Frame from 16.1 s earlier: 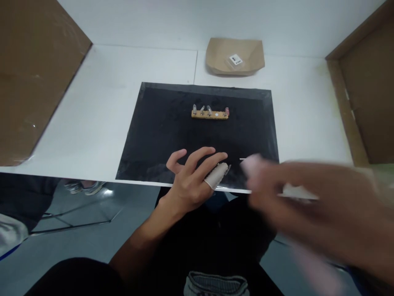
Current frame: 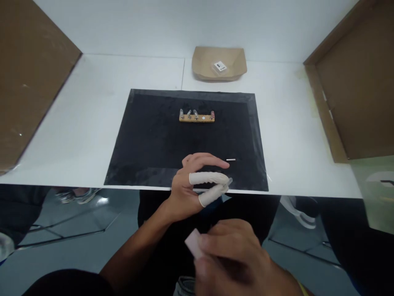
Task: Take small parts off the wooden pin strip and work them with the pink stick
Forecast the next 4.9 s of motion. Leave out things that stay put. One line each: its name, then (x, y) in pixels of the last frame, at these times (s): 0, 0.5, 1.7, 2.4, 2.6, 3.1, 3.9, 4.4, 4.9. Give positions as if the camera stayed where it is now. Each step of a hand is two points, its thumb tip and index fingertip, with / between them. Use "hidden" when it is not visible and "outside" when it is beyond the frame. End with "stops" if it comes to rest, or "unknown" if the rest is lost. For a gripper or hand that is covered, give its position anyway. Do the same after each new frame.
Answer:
pink nail file stick: (202, 253) (240, 236) (224, 228) (215, 225) (217, 224) (219, 221) (222, 218) stops
small artificial nail tip on peg: (230, 181) (202, 144) (209, 130) (212, 146) (213, 148) (211, 146) (208, 119) (208, 114) (205, 115)
left hand: (227, 182)/(227, 185) (199, 148)/(199, 148) (204, 132)/(206, 132) (210, 149)/(208, 148) (209, 149)/(209, 149) (206, 149)/(210, 149) (203, 122)/(206, 122) (203, 119)/(205, 121) (203, 125)/(205, 108)
right hand: (205, 246)/(203, 247) (222, 215)/(221, 217) (208, 216)/(208, 215) (202, 216)/(200, 216) (203, 216)/(202, 216) (205, 214)/(204, 213) (207, 211)/(207, 210) stops

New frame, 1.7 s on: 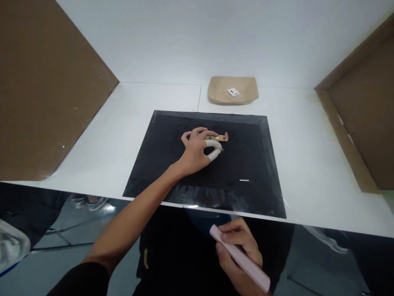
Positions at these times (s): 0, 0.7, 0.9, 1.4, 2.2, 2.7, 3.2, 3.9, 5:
pink nail file stick: (239, 257) (230, 252) (231, 251) (233, 248) (237, 245) (236, 244) (236, 245) (242, 234) (266, 108)
small artificial nail tip on peg: (222, 149) (224, 165) (226, 166) (224, 165) (221, 138) (221, 134) stops
left hand: (218, 151)/(220, 151) (222, 167)/(221, 167) (222, 167)/(221, 167) (219, 167)/(222, 167) (217, 142)/(220, 141) (217, 138)/(219, 139) (217, 144)/(219, 129) (85, 199)/(130, 155) (142, 90)/(180, 84)
right hand: (222, 241)/(223, 240) (215, 240)/(213, 239) (216, 239)/(216, 240) (218, 237)/(217, 237) (220, 235)/(220, 234) (221, 234)/(222, 233) (220, 236)/(220, 233) (225, 223)/(222, 216) (259, 96)/(255, 102)

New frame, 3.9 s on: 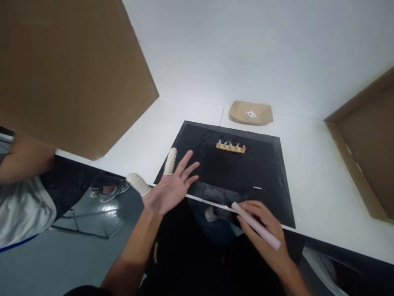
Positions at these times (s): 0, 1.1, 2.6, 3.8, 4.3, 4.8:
pink nail file stick: (256, 225) (281, 129) (291, 128) (287, 128) (287, 128) (284, 131)
small artificial nail tip on peg: (231, 144) (231, 144) (231, 144) (231, 145) (236, 143) (216, 124)
left hand: (157, 167)/(178, 147) (186, 104)/(212, 102) (231, 152)/(230, 143) (230, 149)/(230, 147) (233, 146)/(234, 144) (215, 127)/(214, 127)
right hand: (241, 216)/(240, 208) (275, 119)/(271, 123) (288, 120)/(281, 123) (287, 120)/(278, 123) (287, 119)/(279, 123) (272, 129)/(275, 124)

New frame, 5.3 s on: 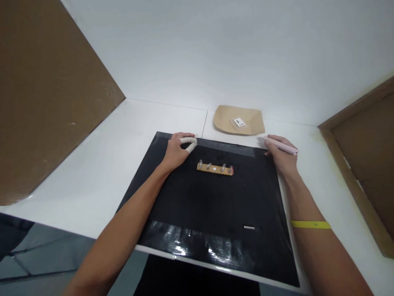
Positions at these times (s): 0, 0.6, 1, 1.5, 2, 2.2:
pink nail file stick: (281, 146) (299, 142) (294, 143) stops
right hand: (264, 141)/(268, 137) (279, 139)/(284, 134) (279, 139)/(283, 137) (278, 139)/(281, 138) (277, 143)/(279, 138) (276, 143)/(280, 138)

